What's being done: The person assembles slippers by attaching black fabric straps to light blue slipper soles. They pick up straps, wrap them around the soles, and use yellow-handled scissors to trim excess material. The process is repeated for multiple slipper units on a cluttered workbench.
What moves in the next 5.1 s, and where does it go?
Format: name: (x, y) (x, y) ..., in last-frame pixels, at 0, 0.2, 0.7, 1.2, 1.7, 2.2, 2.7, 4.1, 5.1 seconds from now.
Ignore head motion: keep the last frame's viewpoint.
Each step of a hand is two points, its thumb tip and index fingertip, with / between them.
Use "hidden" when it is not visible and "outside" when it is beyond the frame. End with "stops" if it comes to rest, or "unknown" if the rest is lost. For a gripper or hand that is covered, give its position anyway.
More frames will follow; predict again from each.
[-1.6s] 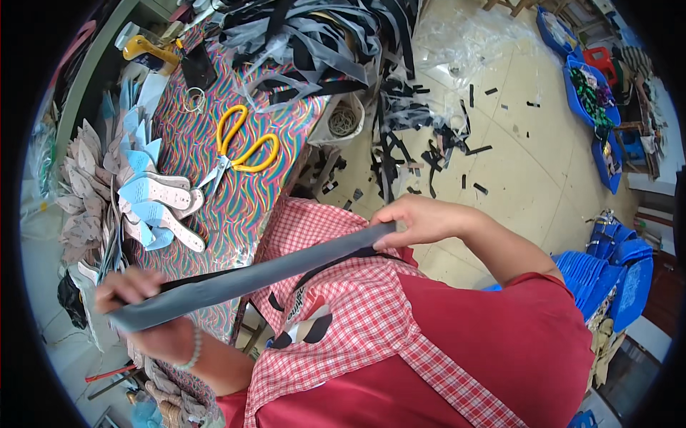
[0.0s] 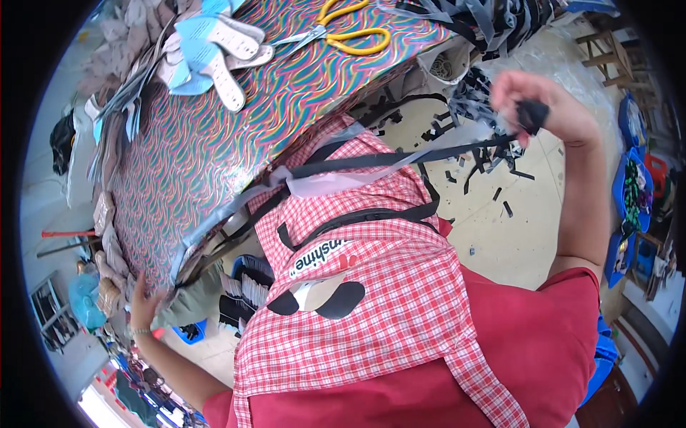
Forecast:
black and grey strap with clear backing: (343, 164) (352, 153) (288, 73) (166, 147) (138, 158) (301, 198) (350, 211) (338, 191) (338, 191)
black fabric strap: hidden hidden hidden hidden hidden hidden hidden outside (293, 110)
left hand: (158, 293)/(142, 272) (243, 212)/(223, 142) (261, 102)/(299, 114) unknown
right hand: (507, 109)/(489, 98) (366, 71)/(353, 72) (378, 39)/(364, 42) unknown

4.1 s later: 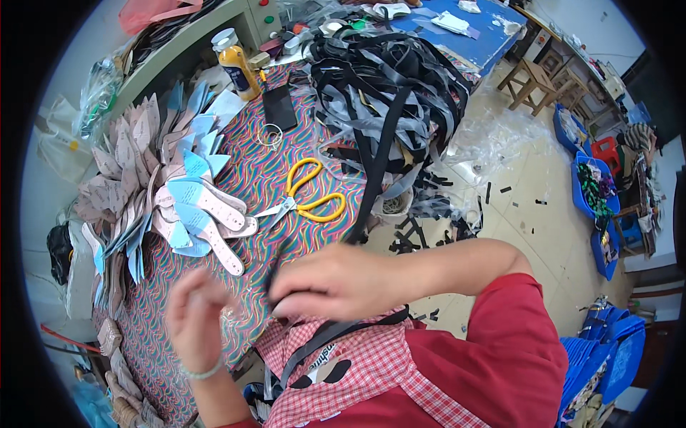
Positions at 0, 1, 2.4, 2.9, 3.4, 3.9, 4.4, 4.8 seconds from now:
black fabric strap: (370, 193) (278, 278) (206, 285) stops
black strap with grey underside: hidden hidden (338, 141) (303, 195) (329, 324) stops
long black strap with grey underside: hidden hidden hidden hidden (440, 105) (392, 23) (70, 220) (36, 225)
left hand: (212, 295)/(205, 257) (156, 387)/(154, 373) unknown
right hand: (285, 327)/(276, 313) (382, 157)/(384, 159) unknown

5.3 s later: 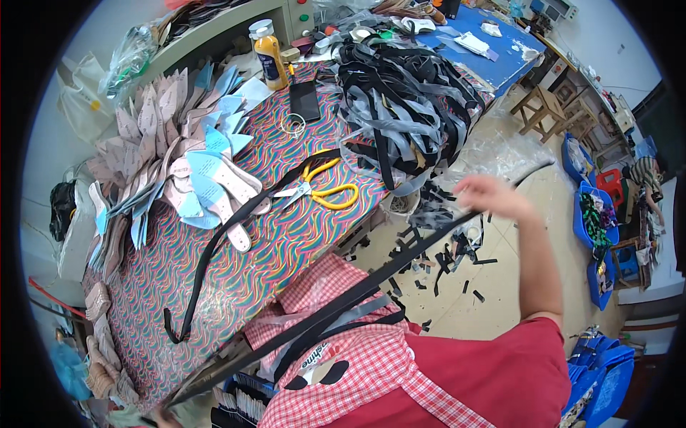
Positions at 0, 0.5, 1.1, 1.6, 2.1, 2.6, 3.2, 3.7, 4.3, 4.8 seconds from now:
tied bundle of black and grey straps: (407, 109) (407, 109) (389, 94) (411, 95) (408, 60) (460, 109) (407, 117) (374, 149) (470, 118) (416, 111)
long black strap with grey underside: (343, 302) (323, 280) (323, 280) (323, 280) (323, 280) (323, 280) (323, 280) (323, 280) (323, 280) hidden
small bunch of black and translucent straps: hidden hidden hidden hidden hidden (463, 103) (541, 220) (501, 334) (533, 381) (436, 236)
left hand: (162, 389)/(153, 378) (202, 396)/(196, 391) (177, 356)/(172, 348) (186, 338)/(182, 326) (309, 100)/(312, 74) (389, 6)/(430, 28) outside/(338, 7) (247, 14)/(268, 21) outside (461, 249)/(462, 246)
right hand: (478, 202)/(476, 196) (384, 60)/(382, 58) (363, 38)/(374, 45) (349, 78)/(365, 69) (393, 15)/(392, 11) (465, 125)/(453, 115) (592, 217)/(583, 213) (547, 403)/(551, 405) (564, 376)/(555, 378) (434, 267)/(429, 256)

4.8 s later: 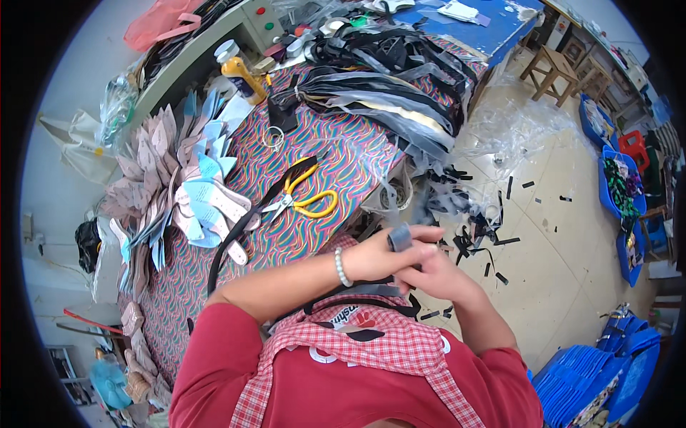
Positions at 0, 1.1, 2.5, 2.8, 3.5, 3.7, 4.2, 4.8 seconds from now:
small bunch of black and translucent straps: (400, 238) (217, 392) (164, 185) (199, 339) (332, 352) (316, 361) (275, 414) (257, 396)
left hand: (423, 250)/(432, 243) outside/(127, 424) (131, 371)/(123, 361) (150, 405)/(142, 395) (291, 420)/(288, 414) (290, 423)/(288, 420) (259, 427)/(254, 420) (236, 395)/(231, 384)
right hand: (401, 270)/(397, 259) (409, 229)/(405, 218) unknown

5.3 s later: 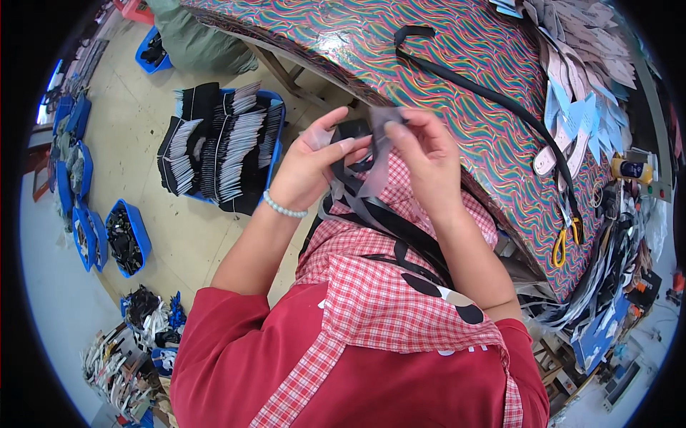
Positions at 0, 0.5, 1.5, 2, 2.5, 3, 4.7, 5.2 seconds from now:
yellow-handled scissors: (566, 233) (566, 233) (566, 233) (566, 233) (541, 239) (634, 224) (490, 127) (490, 127)
small bunch of black and translucent straps: (364, 177) (359, 163) (397, 160) (414, 195) (414, 199) (407, 193) (464, 202) (462, 303)
left hand: (349, 144)/(348, 113) (329, 118)/(342, 98) (388, 131)/(396, 123) (380, 131)/(393, 129) (391, 138)/(398, 137) (394, 137)/(399, 138) outside (189, 78)/(187, 76)
right hand: (391, 130)/(394, 120) (386, 124)/(389, 118) (423, 130)/(419, 115) (521, 192)/(528, 179) (538, 261)/(553, 236) (631, 225)/(633, 185) (527, 298)/(533, 286) (516, 348)/(526, 343)

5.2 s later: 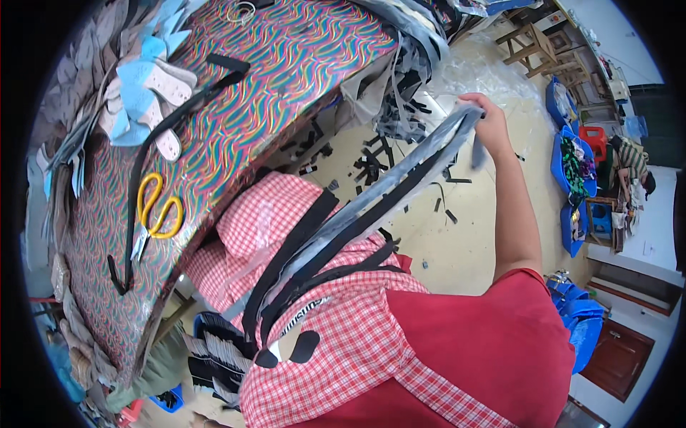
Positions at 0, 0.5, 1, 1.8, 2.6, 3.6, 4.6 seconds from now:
yellow-handled scissors: (151, 219) (151, 219) (151, 219) (151, 219) (151, 219) (151, 219) (382, 126)
small bunch of black and translucent straps: (370, 203) (330, 222) (338, 214) (328, 193) (315, 191) (336, 205) (326, 178)
left hand: (175, 393)/(175, 393) (352, 91)/(394, 125) (386, 141)/(392, 161) (337, 141)/(343, 133) (296, 170)/(302, 171) (340, 214)/(338, 212) (326, 167)/(333, 165)
right hand: (466, 114)/(460, 98) (367, 172)/(349, 169) (420, 151)/(410, 147) (370, 139)/(369, 123) (404, 86)/(398, 76) (172, 206)/(149, 200) (351, 146)/(358, 109)

